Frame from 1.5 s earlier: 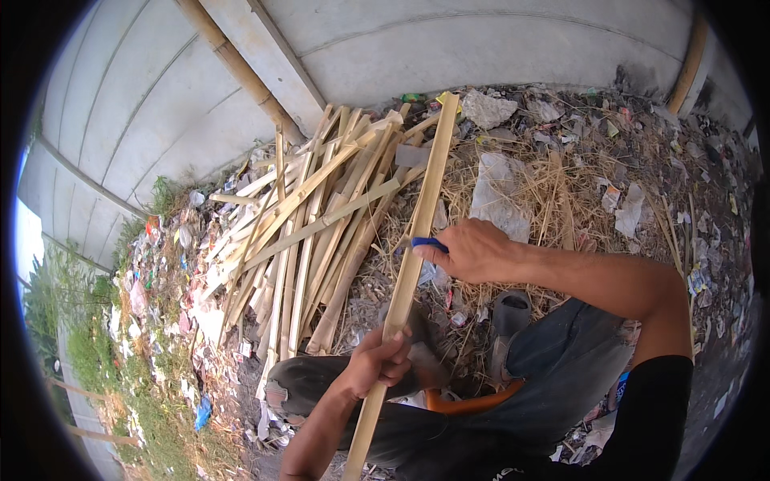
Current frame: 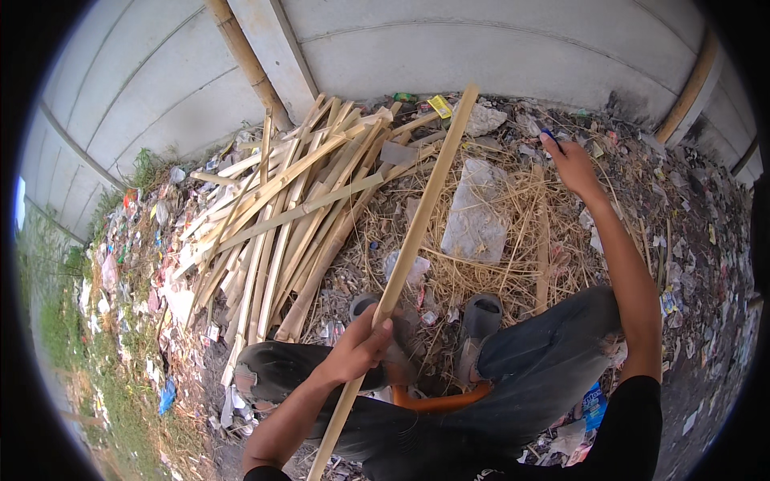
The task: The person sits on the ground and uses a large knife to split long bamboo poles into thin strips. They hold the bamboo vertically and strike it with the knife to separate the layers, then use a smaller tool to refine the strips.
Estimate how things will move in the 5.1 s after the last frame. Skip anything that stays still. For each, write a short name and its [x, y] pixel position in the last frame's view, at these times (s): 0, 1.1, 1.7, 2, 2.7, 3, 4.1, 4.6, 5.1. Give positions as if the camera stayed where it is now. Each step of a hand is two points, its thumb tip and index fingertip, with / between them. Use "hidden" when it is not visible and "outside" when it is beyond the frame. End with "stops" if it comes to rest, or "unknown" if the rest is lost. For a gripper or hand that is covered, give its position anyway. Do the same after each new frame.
long flat bamboo strip: [402, 267] [395, 264] [414, 269] [422, 271] [378, 251] [403, 266] [410, 253] [392, 259] [386, 271]
blue utility knife: [552, 139] [434, 193] [482, 160] [538, 145] [397, 281] [456, 180] [531, 137] [422, 219] [397, 241]
left hand: [389, 322]/[399, 316] [383, 325]/[379, 306] [389, 335]/[385, 309] [399, 339]/[394, 313] [375, 317]/[359, 285] [385, 333]/[375, 300] [388, 333]/[397, 305] [387, 320]/[392, 294] [387, 317]/[388, 291]
right hand: [542, 139]/[559, 168] [417, 212]/[451, 227] [474, 156]/[501, 181] [525, 137]/[537, 166] [391, 284]/[424, 281] [442, 186]/[472, 210] [518, 135]/[520, 162] [401, 243]/[422, 227] [381, 259]/[407, 265]

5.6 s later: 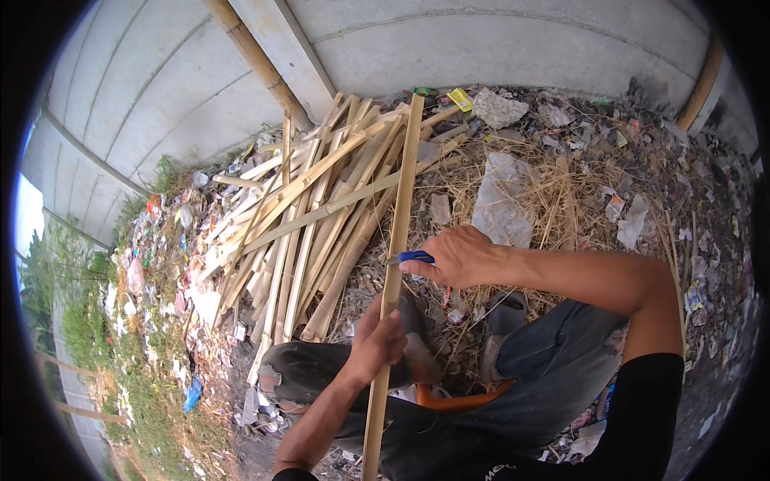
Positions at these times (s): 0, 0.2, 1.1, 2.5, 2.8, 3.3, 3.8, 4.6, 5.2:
long flat bamboo strip: [392, 279] [394, 284] [425, 269] [447, 274] [461, 284] [457, 279] [468, 275] [444, 251] [413, 277]
blue utility knife: [415, 256] [413, 272] [471, 161] [524, 130] [543, 126] [550, 128] [551, 124] [487, 169] [431, 253]
left hand: [396, 312]/[400, 301] [398, 315]/[403, 302] [412, 335]/[414, 308] [422, 348]/[424, 316] [430, 357]/[433, 325] [427, 356]/[430, 324] [428, 356]/[434, 325] [410, 341]/[421, 323] [404, 328]/[413, 306]
right hand: [404, 272]/[443, 269] [402, 290]/[443, 283] [460, 167]/[492, 189] [513, 136]/[531, 142] [533, 131]/[541, 143] [543, 131]/[550, 148] [542, 126]/[550, 136] [463, 182]/[479, 194] [428, 260]/[459, 259]

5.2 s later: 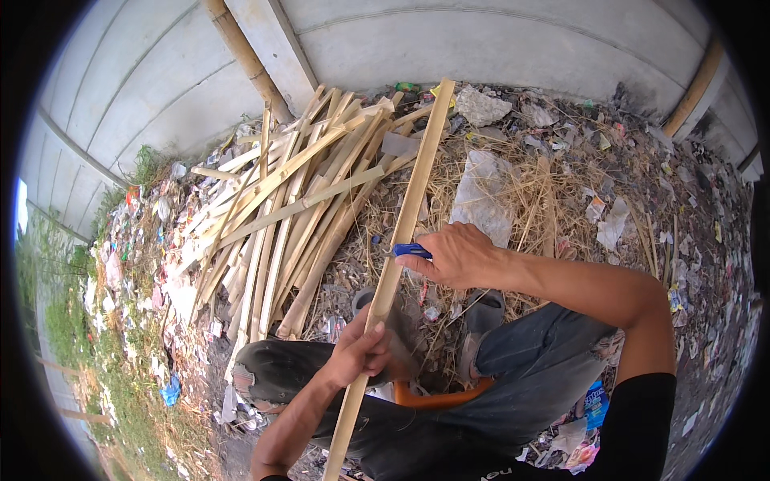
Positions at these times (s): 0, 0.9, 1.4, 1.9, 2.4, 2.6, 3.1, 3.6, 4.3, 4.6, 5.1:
long flat bamboo strip: [391, 274] [464, 277] [448, 245] [414, 251] [402, 250] [399, 253] [439, 262] [418, 267] [387, 264] [373, 263] [437, 274]
blue utility knife: [410, 250] [599, 121] [515, 138] [443, 202] [438, 171] [419, 237] [516, 138] [549, 134] [425, 180] [398, 251] [581, 114]
left hand: [381, 326]/[391, 304] [399, 361]/[415, 342] [401, 338]/[416, 318] [394, 323]/[406, 305] [388, 328]/[385, 299] [389, 325]/[384, 296] [405, 342]/[405, 311] [394, 335]/[396, 306] [391, 305]/[381, 279] [382, 305]/[375, 284] [410, 354]/[404, 325]
right hand: [407, 258]/[438, 257] [584, 113]/[585, 142] [489, 140]/[498, 162] [424, 218]/[447, 223] [420, 194]/[439, 207] [412, 242]/[435, 244] [506, 133]/[522, 163] [542, 135]/[546, 166] [407, 209]/[439, 220] [395, 250]/[429, 249] [575, 111]/[576, 137]

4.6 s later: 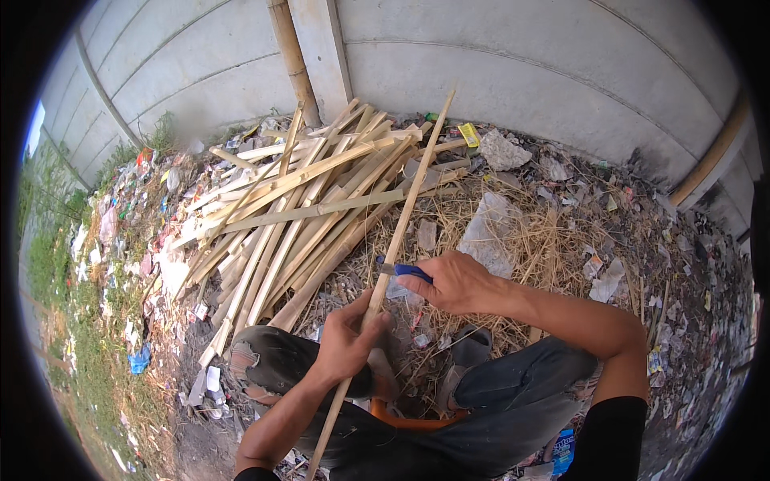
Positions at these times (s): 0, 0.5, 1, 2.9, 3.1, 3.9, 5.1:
long flat bamboo strip: [384, 279] [443, 301] [426, 286] [444, 286] [434, 284] [417, 287] [429, 287]
blue utility knife: [410, 272] [596, 174] [487, 230] [535, 212] [502, 224] [452, 252] [467, 257]
thin bamboo sliver: hidden hidden hidden hidden hidden [477, 191] [522, 309]
left hand: [387, 320]/[381, 299] [404, 372]/[401, 344] [404, 350]/[409, 320] [390, 364]/[409, 344] [384, 358]/[403, 338] [402, 354]/[408, 314] [398, 349]/[402, 315]
right hand: [409, 271]/[438, 276] [592, 170]/[588, 194] [480, 226]/[485, 241] [535, 176]/[538, 219] [492, 216]/[499, 243] [438, 254]/[454, 284] [453, 275]/[470, 275]

